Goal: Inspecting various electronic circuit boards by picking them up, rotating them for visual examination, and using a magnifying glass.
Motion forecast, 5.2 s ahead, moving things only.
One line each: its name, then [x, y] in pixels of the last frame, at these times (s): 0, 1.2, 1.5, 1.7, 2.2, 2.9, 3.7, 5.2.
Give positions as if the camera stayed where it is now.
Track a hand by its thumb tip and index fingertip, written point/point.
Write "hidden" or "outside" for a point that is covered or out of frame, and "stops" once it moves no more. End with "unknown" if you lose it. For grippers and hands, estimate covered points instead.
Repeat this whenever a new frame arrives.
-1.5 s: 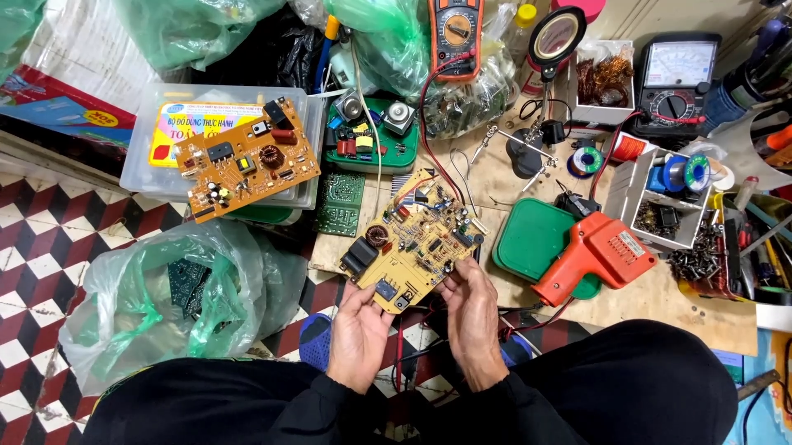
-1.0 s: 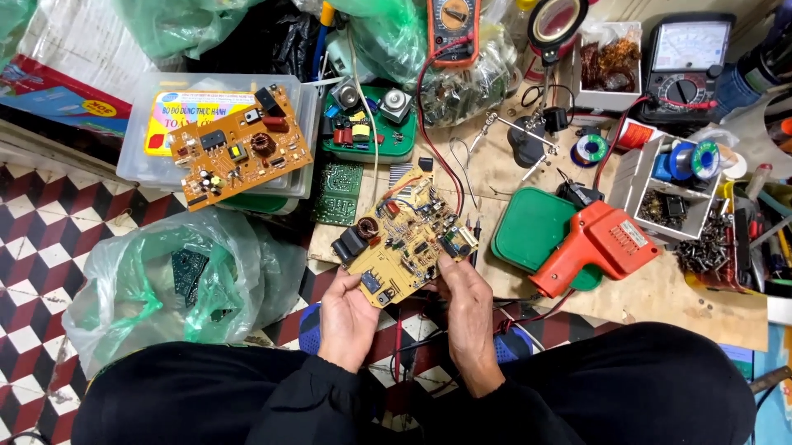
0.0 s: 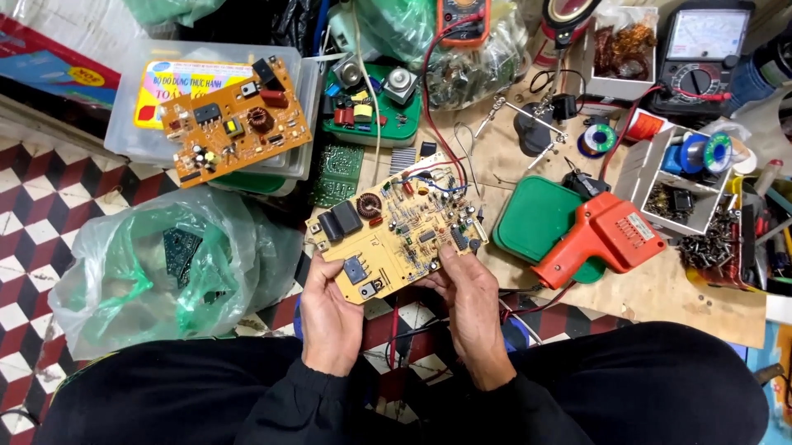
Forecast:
yellow circuit board with green underside: [395, 231] [370, 223] [347, 221] [351, 224] [356, 225] [355, 229] [359, 229] [369, 220]
left hand: [338, 268]/[338, 239] [345, 264]/[356, 268] [325, 260]/[342, 246] [327, 262]/[341, 250] [342, 271]/[347, 256] [343, 271]/[346, 255] [346, 271]/[345, 259] [350, 276]/[349, 243]
right hand: [450, 252]/[436, 265] [405, 270]/[393, 275] [438, 266]/[428, 242] [430, 261]/[426, 241] [431, 265]/[429, 244] [429, 266]/[428, 245] [431, 266]/[431, 246] [440, 264]/[438, 243]

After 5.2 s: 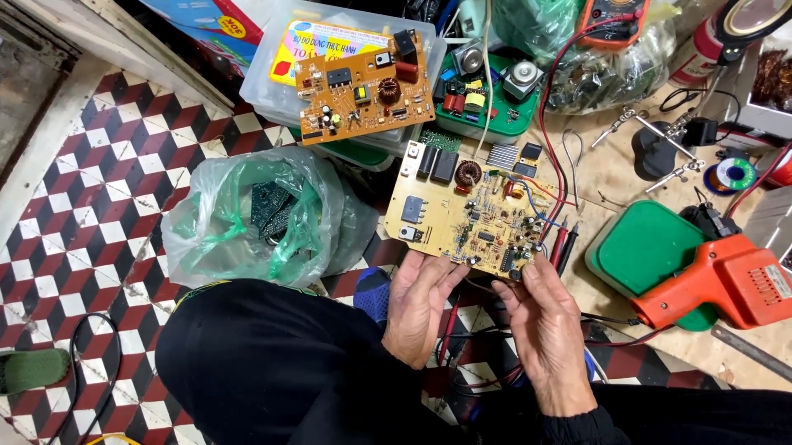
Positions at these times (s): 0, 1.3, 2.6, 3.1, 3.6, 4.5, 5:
yellow circuit board with green underside: [468, 211] [466, 213] [466, 220] [460, 226] [477, 235] [614, 244] [646, 271]
left hand: [442, 263]/[444, 231] [450, 273]/[445, 237] [431, 254]/[432, 227] [427, 254]/[420, 229] [436, 256]/[439, 249] [545, 244]/[553, 238] [551, 258]/[555, 251]
right hand: [533, 272]/[530, 250] [532, 272]/[525, 250] [537, 280]/[527, 253] [527, 281]/[523, 247] [536, 286]/[519, 251] [687, 326]/[661, 288] outside

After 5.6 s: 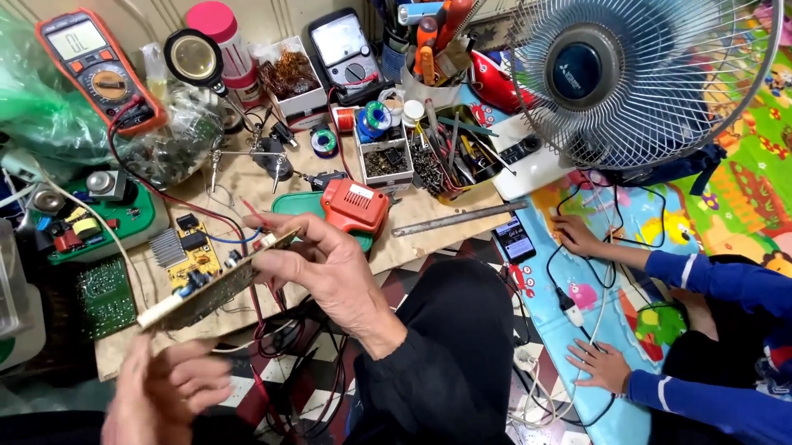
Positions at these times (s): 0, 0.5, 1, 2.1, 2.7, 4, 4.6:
yellow circuit board with green underside: [220, 279] [238, 302] [250, 334] [251, 333] [284, 314] [269, 327] [271, 327]
left hand: [141, 344]/[201, 340] [222, 293]/[215, 273] [200, 314]/[191, 308] [173, 322]/[190, 310] [208, 295]/[226, 279] [208, 313]/[214, 308] [214, 317]/[218, 309]
right hand: [265, 264]/[267, 250] [278, 257]/[284, 266] [279, 276]/[285, 269] [273, 305]/[269, 320] [310, 290]/[301, 293] [292, 300]/[288, 311] [294, 300]/[289, 314]

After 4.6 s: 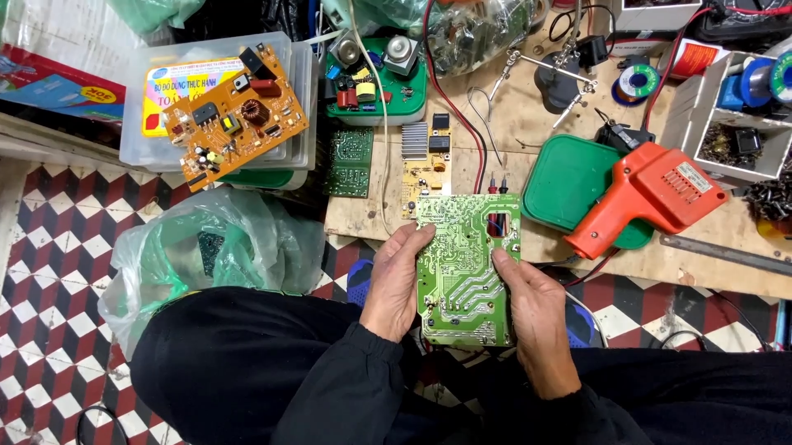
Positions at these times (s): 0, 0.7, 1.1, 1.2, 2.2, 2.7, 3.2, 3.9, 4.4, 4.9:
yellow circuit board with green underside: [467, 271] [465, 271] [465, 271] [466, 270] [419, 278] [423, 270] [427, 280] [440, 277] stops
left hand: [425, 233]/[424, 224] [426, 234]/[428, 228] [425, 234]/[422, 220] [425, 234]/[421, 220] [382, 253]/[388, 235] [421, 263]/[413, 238] [425, 267]/[422, 255] [445, 260]/[432, 256] [440, 261]/[428, 262] [436, 259]/[427, 256]
right hand: [502, 258]/[486, 266] [502, 259]/[487, 267] [501, 259]/[485, 268] [500, 259]/[485, 267] [452, 262]/[441, 275] [445, 248]/[444, 266] [445, 250]/[451, 274] [458, 253]/[461, 271] stops

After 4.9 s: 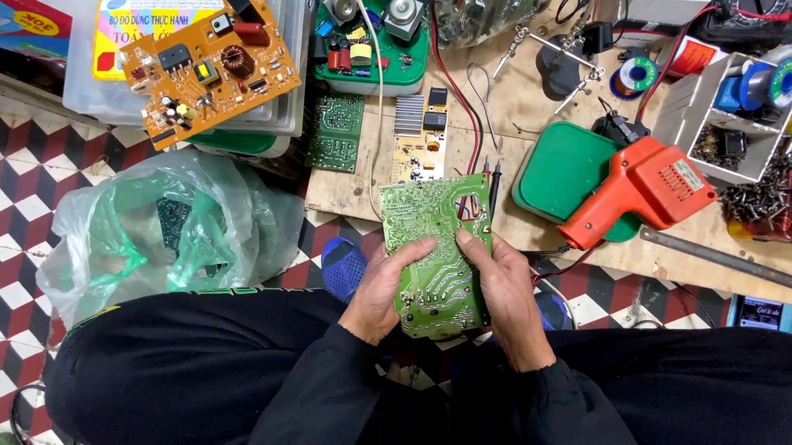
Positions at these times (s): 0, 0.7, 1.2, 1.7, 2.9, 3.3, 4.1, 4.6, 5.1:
yellow circuit board with green underside: [439, 256] [440, 257] [440, 257] [440, 257] [440, 258] [435, 254] [432, 255] stops
left hand: [443, 240]/[429, 237] [440, 244]/[430, 235] [444, 242]/[429, 238] [441, 243]/[426, 239] [442, 248]/[433, 238] [434, 248]/[429, 235] [432, 249]/[425, 243] [416, 239]/[410, 227] [429, 240]/[418, 224]
right hand: [458, 231]/[461, 251] [467, 234]/[467, 253] [469, 230]/[465, 248] [462, 233]/[464, 250] [468, 228]/[467, 247] [462, 232]/[463, 253] [461, 232]/[458, 242] [480, 235]/[466, 228] [479, 230]/[468, 232]

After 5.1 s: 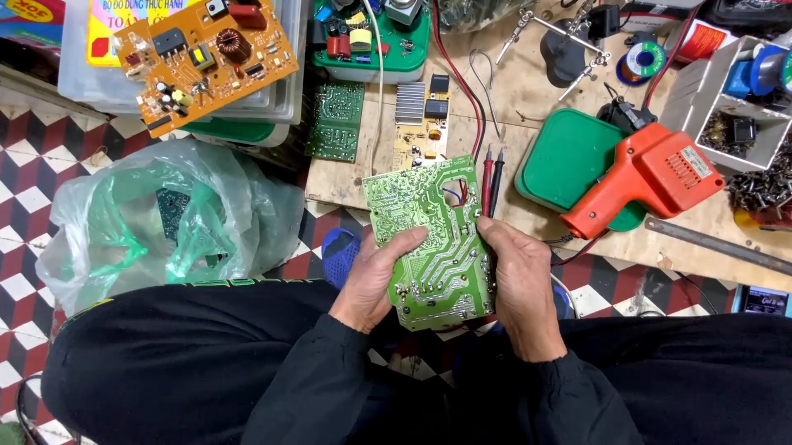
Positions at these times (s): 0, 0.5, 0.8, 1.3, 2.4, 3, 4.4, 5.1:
yellow circuit board with green underside: [429, 244] [425, 239] [429, 235] [424, 236] [421, 231] [423, 237] [405, 239] [457, 261]
left hand: [431, 232]/[420, 216] [417, 229]/[410, 214] [439, 209]/[412, 197] [415, 222]/[432, 216] [417, 229]/[436, 235] [388, 249]/[412, 252] [410, 244]/[449, 249] [407, 230]/[408, 209]
right hand: [482, 222]/[471, 225] [480, 217]/[468, 211] [472, 221]/[463, 215] [450, 228]/[438, 216] [433, 207]/[434, 210] [438, 209]/[437, 214] [491, 205]/[466, 215] [510, 191]/[498, 195]

